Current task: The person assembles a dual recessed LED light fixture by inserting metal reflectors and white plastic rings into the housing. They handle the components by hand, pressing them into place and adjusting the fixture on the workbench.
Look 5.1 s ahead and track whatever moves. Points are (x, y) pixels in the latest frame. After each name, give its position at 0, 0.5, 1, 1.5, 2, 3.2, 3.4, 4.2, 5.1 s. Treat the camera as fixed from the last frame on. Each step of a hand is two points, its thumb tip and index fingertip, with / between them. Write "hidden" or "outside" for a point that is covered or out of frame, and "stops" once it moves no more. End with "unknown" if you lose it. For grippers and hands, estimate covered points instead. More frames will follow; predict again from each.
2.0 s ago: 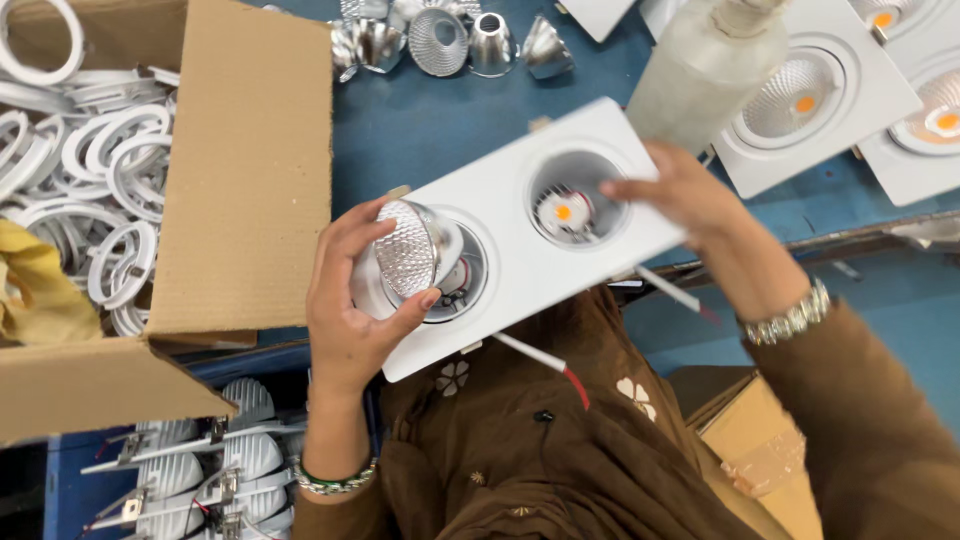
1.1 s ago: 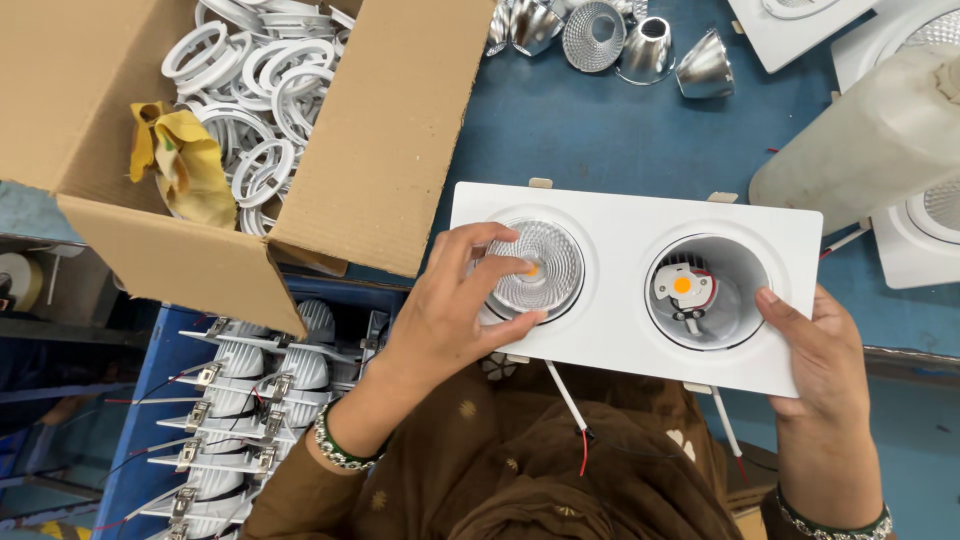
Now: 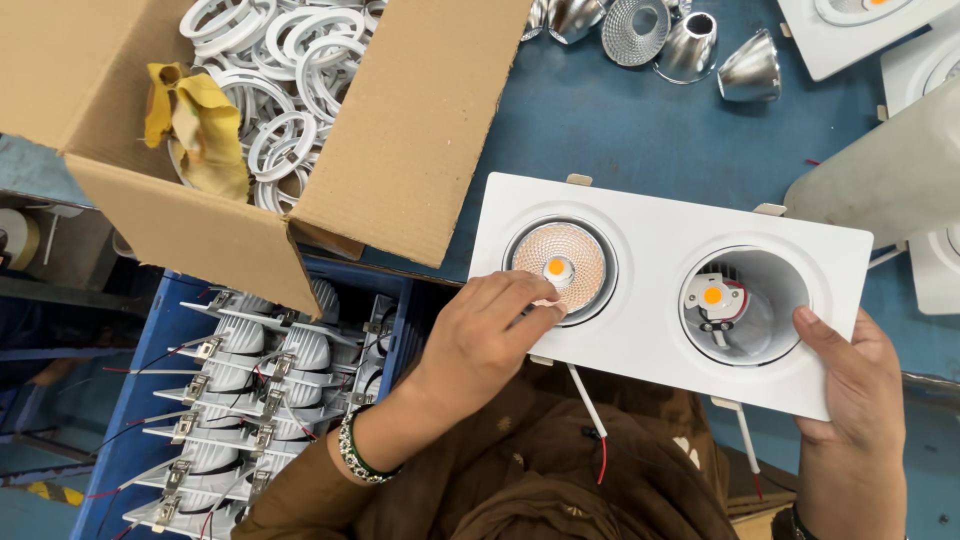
white dual LED light fixture housing: (663, 294) (665, 292) (668, 298) (662, 290) (658, 275) (674, 294) (667, 295) (690, 286) (674, 286)
faceted silver reflector cup: (558, 267) (566, 267) (567, 271) (570, 277) (569, 280) (569, 265) (564, 266) (579, 258) (578, 249)
faceted silver reflector cup: (636, 29) (636, 29) (636, 29) (636, 29) (636, 29) (636, 29) (658, 7) (733, 19) (736, 318)
left hand: (544, 319)/(553, 305) (527, 317)/(540, 300) (523, 316)/(543, 294) (560, 238)/(532, 147) (551, 246)/(530, 175) (660, 149)/(660, 82) (659, 80)/(696, 1) (772, 11)/outside (777, 292)/(776, 258)
right hand: (802, 314)/(796, 289) (803, 317)/(911, 267) (589, 387)/(585, 298) (596, 388)/(587, 302) (617, 387)/(591, 308) (626, 373)/(587, 288) (615, 377)/(583, 295) (623, 373)/(602, 295) (776, 341)/(824, 291)

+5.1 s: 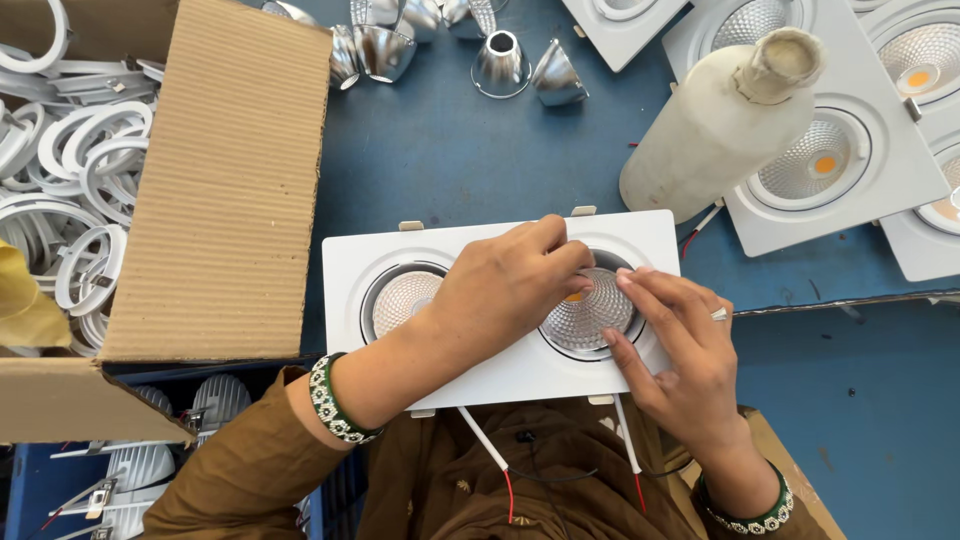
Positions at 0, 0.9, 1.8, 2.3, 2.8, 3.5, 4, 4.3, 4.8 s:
white dual LED light fixture housing: (502, 312) (500, 312) (502, 302) (504, 309) (493, 301) (520, 287) (496, 273) (483, 242) (491, 245)
faceted silver reflector cup: (408, 305) (408, 305) (408, 305) (408, 305) (395, 311) (424, 297) (405, 252) (424, 181) (436, 180)
faceted silver reflector cup: (586, 310) (592, 301) (589, 298) (589, 304) (581, 287) (599, 273) (582, 283) (533, 291) (540, 292)
white plastic ring: hidden hidden hidden hidden hidden hidden (218, 246) (328, 273) (477, 309)
left hand: (588, 292)/(575, 263) (569, 294)/(574, 258) (573, 273)/(533, 221) (580, 275)/(536, 228) (510, 237)/(487, 176) (103, 182)/(78, 158) (231, 262)/(209, 216) (449, 302)/(450, 271) (534, 371)/(536, 325)
right hand: (605, 333)/(621, 280) (592, 357)/(603, 315) (611, 373)/(588, 323) (621, 374)/(582, 328) (587, 381)/(591, 328) (659, 287)/(665, 230) (620, 305)/(624, 264) (605, 328)/(596, 279) (625, 309)/(594, 268)

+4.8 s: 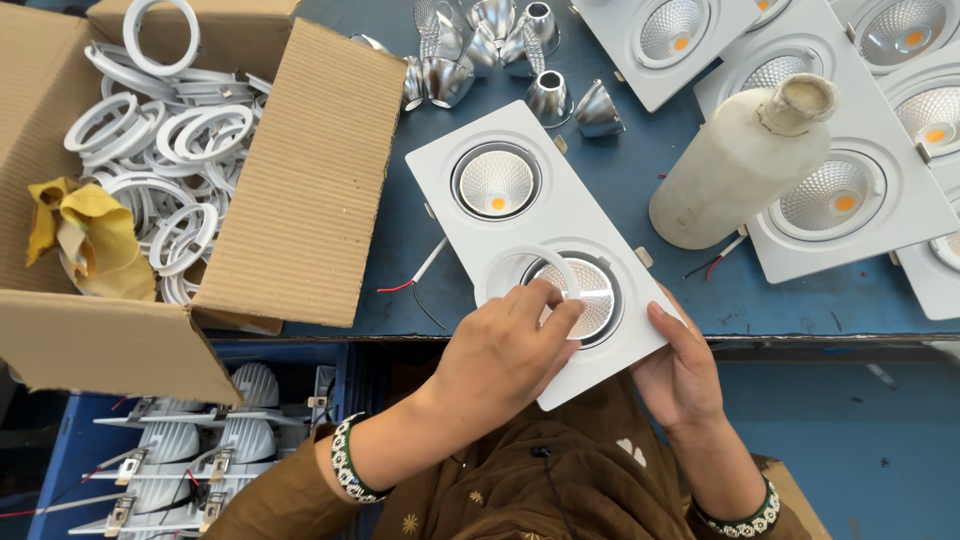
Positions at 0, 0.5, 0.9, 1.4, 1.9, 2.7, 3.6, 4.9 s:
white dual LED light fixture housing: (537, 245) (540, 246) (524, 249) (509, 250) (507, 249) (510, 248) (506, 258) (493, 269)
faceted silver reflector cup: (497, 183) (500, 183) (507, 177) (496, 181) (494, 181) (496, 182) (487, 195) (474, 197)
faceted silver reflector cup: (576, 297) (576, 299) (542, 312) (524, 312) (522, 310) (523, 310) hidden hidden
white plastic ring: (528, 285) (539, 293) (542, 306) (519, 307) (516, 305) (518, 304) (518, 323) (493, 343)
left hand: (573, 344)/(579, 300) (510, 347)/(579, 258) (560, 371)/(562, 253) (555, 359)/(516, 252) (560, 349)/(504, 254) (561, 346)/(507, 246) (591, 332)/(540, 227) (450, 302)/(425, 248)
right hand: (657, 307)/(629, 273) (650, 250)/(614, 222) (615, 273)/(611, 239) (597, 277)/(587, 251) (600, 276)/(589, 252) (598, 275)/(585, 252) (613, 280)/(584, 258) (450, 362)/(441, 260)

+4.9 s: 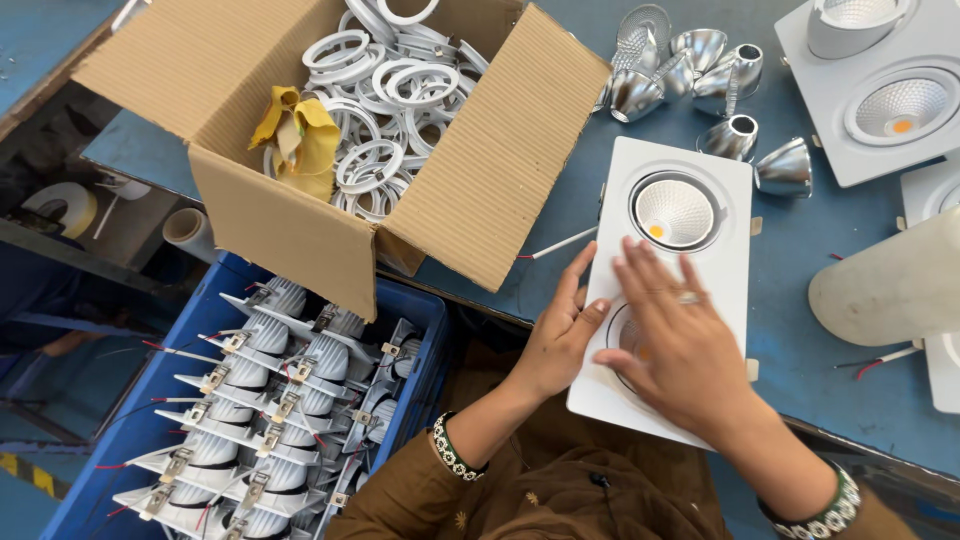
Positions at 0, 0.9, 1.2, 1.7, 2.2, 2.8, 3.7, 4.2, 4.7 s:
faceted silver reflector cup: (674, 212) (678, 209) (686, 215) (677, 215) (688, 218) (691, 218) (690, 223) (706, 221) (702, 225)
faceted silver reflector cup: hidden (663, 343) (670, 348) (661, 351) (666, 346) (670, 349) (650, 350) (636, 346) (631, 350)
white plastic ring: (648, 354) (663, 343) (670, 348) (661, 351) (666, 346) (670, 349) (650, 350) (635, 348) (631, 350)
white plastic ring: hidden (365, 128) (406, 101) (138, 90) (447, 106) (487, 145) (562, 125) (705, 219) (702, 224)
left hand: (608, 300)/(593, 242) (367, 130)/(354, 133) (346, 81)/(356, 94) (201, 116)/(223, 123) (420, 116)/(403, 91) (484, 166)/(541, 156) (559, 212)/(594, 52) (685, 276)/(721, 171) (662, 282)/(724, 186)
right hand: (592, 355)/(626, 258) (729, 342)/(705, 318) (735, 351)/(710, 323) (726, 355)/(705, 324) (727, 355)/(708, 323) (731, 352)/(706, 326) (719, 352)/(700, 326) (706, 349)/(690, 327) (700, 355)/(687, 328)

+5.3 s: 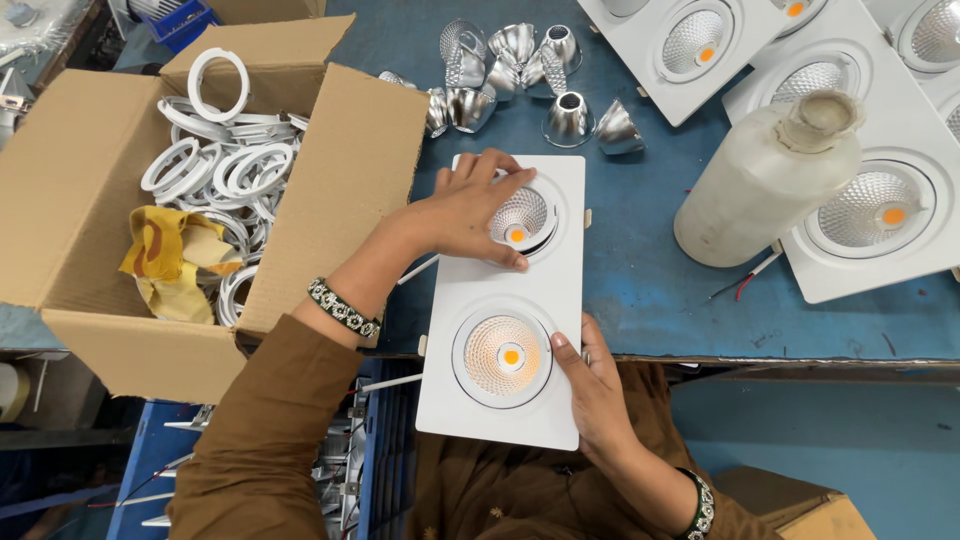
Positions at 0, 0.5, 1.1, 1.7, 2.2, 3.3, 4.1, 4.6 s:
faceted silver reflector cup: (502, 354) (503, 356) (502, 361) (498, 362) (499, 362) (500, 367) (495, 370) (531, 354)
white plastic ring: (502, 355) (503, 356) (502, 363) (498, 363) (499, 363) (500, 367) (495, 370) (531, 354)
white plastic ring: (522, 214) (523, 219) (518, 231) (516, 230) (510, 224) (499, 225) (503, 227) (505, 218)
left hand: (518, 278)/(528, 175) (546, 243)/(541, 158) (583, 191)/(544, 105) (585, 182)/(537, 69) (516, 125)/(502, 50) (512, 212)/(461, 125) (510, 213)/(483, 169) (510, 203)/(476, 170)
right hand: (559, 337)/(550, 315) (558, 335)/(550, 314) (555, 340)/(547, 319) (551, 341)/(545, 318) (552, 341)/(545, 320) (551, 348)/(546, 328) (551, 349)/(547, 326) (582, 323)/(576, 298)

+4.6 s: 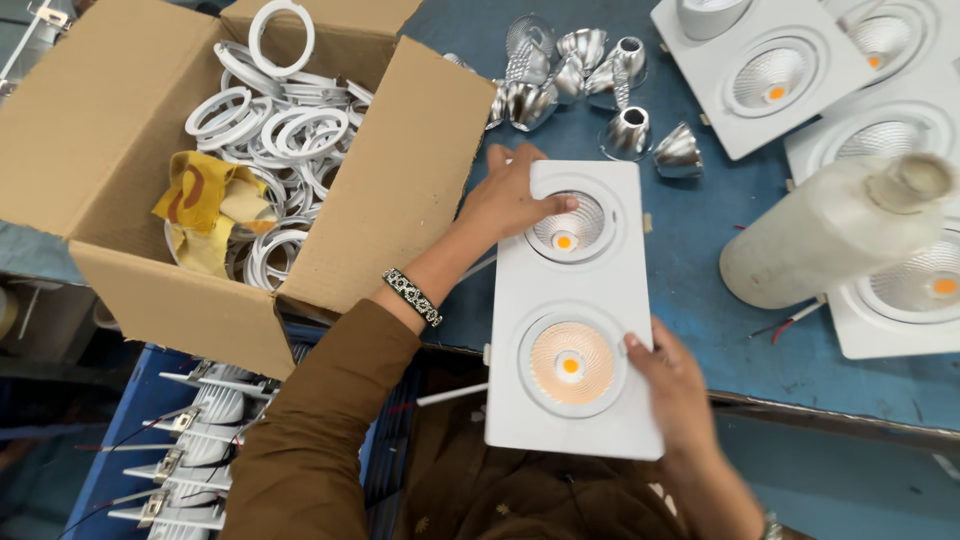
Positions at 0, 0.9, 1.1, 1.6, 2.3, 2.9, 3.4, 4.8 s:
white dual LED light fixture housing: (570, 297) (595, 289) (594, 286) (597, 291) (592, 288) (588, 295) stops
faceted silver reflector cup: (571, 363) (613, 351) (617, 350) (619, 356) (617, 353) (617, 358) (614, 359) (607, 366)
white plastic ring: (571, 363) (613, 351) (617, 350) (619, 356) (617, 353) (617, 358) (614, 359) (607, 366)
left hand: (575, 207)/(540, 167) (584, 203)/(571, 131) (569, 302)/(588, 217) (560, 259)/(566, 227) (501, 176)/(484, 162) (495, 191)/(521, 181) stops
right hand: (632, 341)/(624, 313) (659, 308)/(639, 288) (665, 312)/(644, 288) (670, 317)/(651, 294) (645, 259)/(669, 146) (505, 180)/(533, 45) (502, 202)/(524, 74) (675, 265)/(672, 232)

